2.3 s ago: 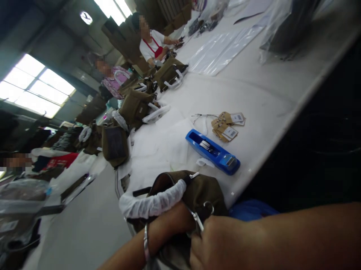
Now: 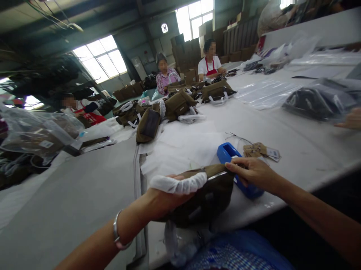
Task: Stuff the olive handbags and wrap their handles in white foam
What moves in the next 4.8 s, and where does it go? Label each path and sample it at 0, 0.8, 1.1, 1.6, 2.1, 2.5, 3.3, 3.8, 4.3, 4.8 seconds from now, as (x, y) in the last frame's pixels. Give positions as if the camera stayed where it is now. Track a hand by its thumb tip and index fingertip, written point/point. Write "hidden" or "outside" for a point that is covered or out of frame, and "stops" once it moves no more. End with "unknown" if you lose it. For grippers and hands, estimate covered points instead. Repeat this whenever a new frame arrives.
olive handbag with white-wrapped handles: (197, 197) (176, 188) (180, 191) (181, 189) (181, 187) (179, 183) (178, 180) (180, 179) (182, 179) (177, 184)
left hand: (188, 188)/(193, 190) (189, 224)/(194, 208) (174, 193)/(186, 184) (199, 246)/(200, 235) (193, 206)/(197, 195) (203, 202)/(203, 188) (196, 204)/(182, 218) (205, 193)/(204, 204) (194, 191)/(194, 206) (209, 215)/(202, 207)
right hand: (225, 165)/(236, 177) (226, 196)/(225, 190) (215, 226)/(200, 224) (204, 205)/(199, 208) (213, 227)/(212, 198) (210, 210)/(204, 201) (212, 171)/(216, 172) (211, 191)/(201, 181) (208, 170)/(200, 162) (208, 170)/(191, 173)

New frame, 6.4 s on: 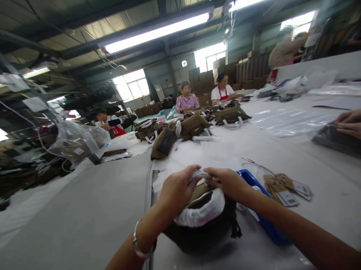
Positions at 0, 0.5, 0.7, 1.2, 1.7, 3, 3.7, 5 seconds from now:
olive handbag with white-wrapped handles: (201, 221) (201, 217) (203, 218) (201, 216) (199, 216) (207, 215) (202, 224) (201, 239)
left hand: (200, 177)/(200, 168) (178, 201)/(176, 183) (184, 198)/(175, 172) (172, 174)/(172, 169) unknown
right hand: (207, 179)/(202, 176) (209, 183)/(202, 177) (209, 185)/(203, 184) (211, 185)/(202, 176) (209, 182)/(203, 181) (217, 193)/(211, 189) (213, 187)/(210, 181) (210, 196)/(208, 195)

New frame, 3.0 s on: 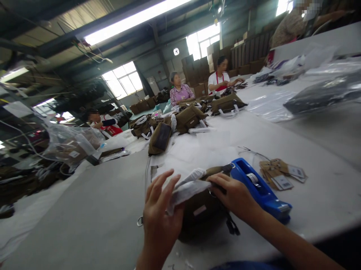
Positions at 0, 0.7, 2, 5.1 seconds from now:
olive handbag with white-wrapped handles: (200, 208) (196, 218) (194, 233) (159, 216)
left hand: (178, 195)/(180, 178) (183, 177)/(180, 186) (168, 194)/(174, 201) (154, 216)/(155, 192)
right hand: (211, 185)/(206, 182) (207, 180)/(204, 174) (203, 190)/(202, 189) (149, 151)/(157, 154)

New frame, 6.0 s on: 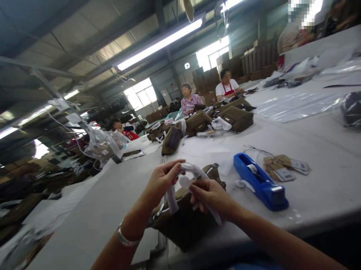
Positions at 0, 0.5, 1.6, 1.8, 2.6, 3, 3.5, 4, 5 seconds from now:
olive handbag with white-wrapped handles: (189, 216) (186, 218) (186, 220) (186, 221) (185, 221) (184, 223) (196, 212) (183, 203) (184, 200)
white serrated foam strip: (199, 197) (189, 189) (179, 177) (178, 176) (177, 180) (170, 180) (182, 177) (177, 189) (177, 189)
left hand: (185, 164)/(186, 161) (175, 173)/(177, 169) (173, 174)/(176, 170) (172, 173)/(174, 169) (173, 178)/(172, 169) (154, 171)/(153, 167) (182, 181)/(183, 170) (196, 199)/(202, 189) (211, 199)/(203, 191)
right hand: (188, 186)/(188, 194) (181, 180)/(184, 194) (178, 180)/(183, 187) (175, 178)/(184, 188) (177, 178)/(175, 175) (193, 190)/(182, 192) (222, 177)/(216, 174) (218, 193)/(216, 181) (219, 215)/(212, 202)

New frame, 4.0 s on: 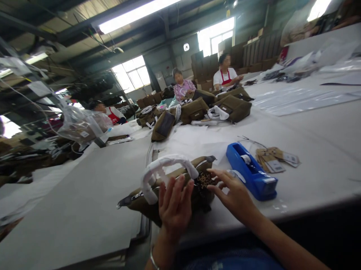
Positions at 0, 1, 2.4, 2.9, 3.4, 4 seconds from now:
olive handbag with white-wrapped handles: (169, 194) (170, 190) hidden hidden (174, 188) (172, 186)
left hand: (184, 190)/(192, 179) (201, 190)/(193, 182) unknown
right hand: (209, 184)/(208, 171) (207, 207)/(201, 193) unknown

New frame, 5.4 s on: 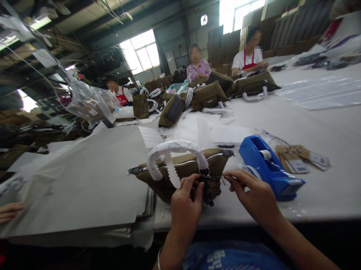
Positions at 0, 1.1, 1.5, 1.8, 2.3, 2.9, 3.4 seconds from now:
left hand: (199, 184)/(200, 177) (200, 184)/(201, 177) (200, 184)/(201, 177) (200, 185)/(201, 177) (200, 184)/(201, 177) (200, 184)/(201, 177) (206, 187)/(204, 181)
right hand: (227, 177)/(225, 176) (228, 180)/(225, 178) (226, 180)/(223, 178) (226, 182)/(224, 180) (224, 184)/(222, 183) (221, 181)/(219, 181) (213, 182)/(212, 181)

